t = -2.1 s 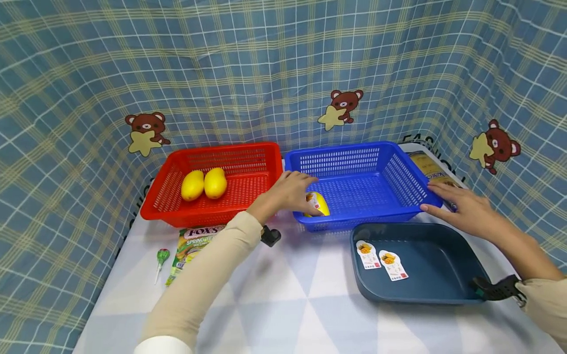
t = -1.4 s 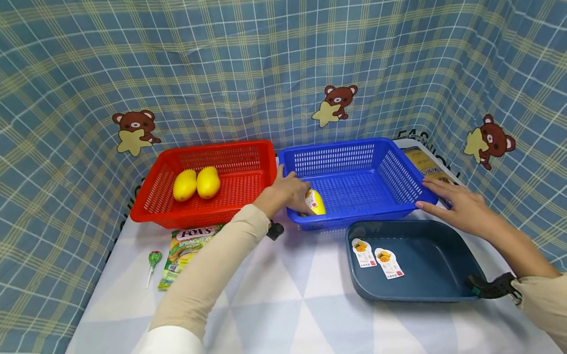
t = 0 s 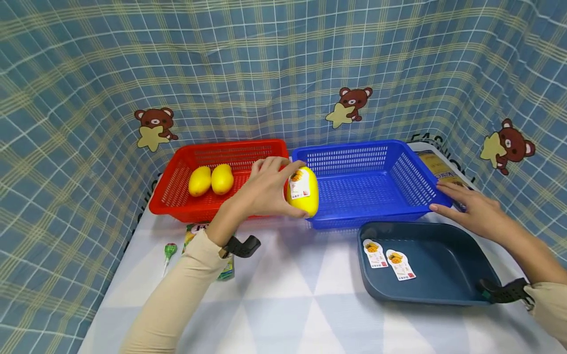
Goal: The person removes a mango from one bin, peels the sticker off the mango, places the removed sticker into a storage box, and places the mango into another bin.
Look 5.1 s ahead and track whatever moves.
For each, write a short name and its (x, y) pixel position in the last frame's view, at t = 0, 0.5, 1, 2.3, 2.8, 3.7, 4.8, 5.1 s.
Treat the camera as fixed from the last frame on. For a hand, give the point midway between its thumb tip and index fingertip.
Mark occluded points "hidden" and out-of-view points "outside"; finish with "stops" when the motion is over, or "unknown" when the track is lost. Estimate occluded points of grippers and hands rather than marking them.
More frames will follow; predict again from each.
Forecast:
yellow mango: (304, 192) (286, 218) (281, 245) (279, 263) stops
white fruit label sticker: (299, 184) (281, 211) (276, 238) (277, 254) stops
left hand: (304, 189) (286, 217) (280, 242) (277, 261) stops
right hand: (433, 197) (433, 196) (433, 197) (417, 198) (394, 205) (358, 221) (312, 246) (298, 254)

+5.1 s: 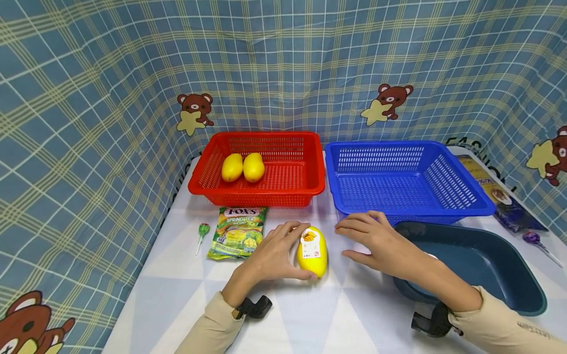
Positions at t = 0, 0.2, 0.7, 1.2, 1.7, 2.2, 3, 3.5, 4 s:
white fruit label sticker: (311, 244) (311, 244) (310, 244) (310, 236) (362, 220) (432, 235) (452, 267) stops
right hand: (335, 246) (327, 251) (315, 255) (313, 239) (366, 218) (434, 232) (457, 271) (465, 279) (438, 250)

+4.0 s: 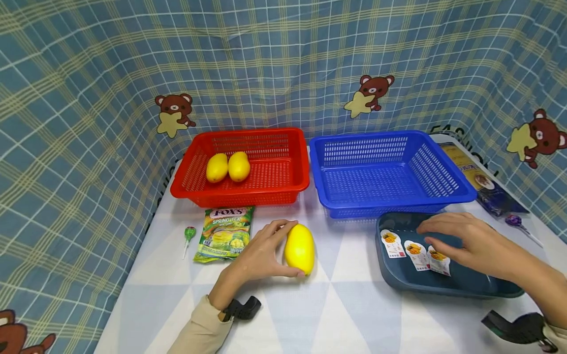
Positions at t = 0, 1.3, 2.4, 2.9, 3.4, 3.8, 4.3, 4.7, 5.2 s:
yellow mango: (299, 249) (299, 251) (298, 249) (297, 250) (297, 251) (295, 252) (289, 226) (280, 172) (263, 146)
left hand: (297, 247) (297, 248) (295, 246) (285, 230) (195, 182) (178, 186) stops
right hand: (420, 240) (320, 239) (299, 251) (297, 251) (295, 253) (295, 254) (288, 228) (282, 173) (264, 147)

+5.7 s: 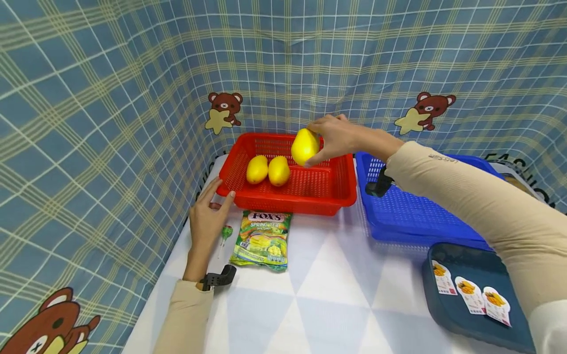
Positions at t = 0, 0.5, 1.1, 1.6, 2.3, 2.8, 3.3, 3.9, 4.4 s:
yellow mango: (306, 148) (299, 157) (297, 165) (297, 173) (302, 172) stops
right hand: (303, 146) (296, 155) (294, 164) (294, 172) (296, 157) (314, 153) (337, 167) (365, 185) (394, 203)

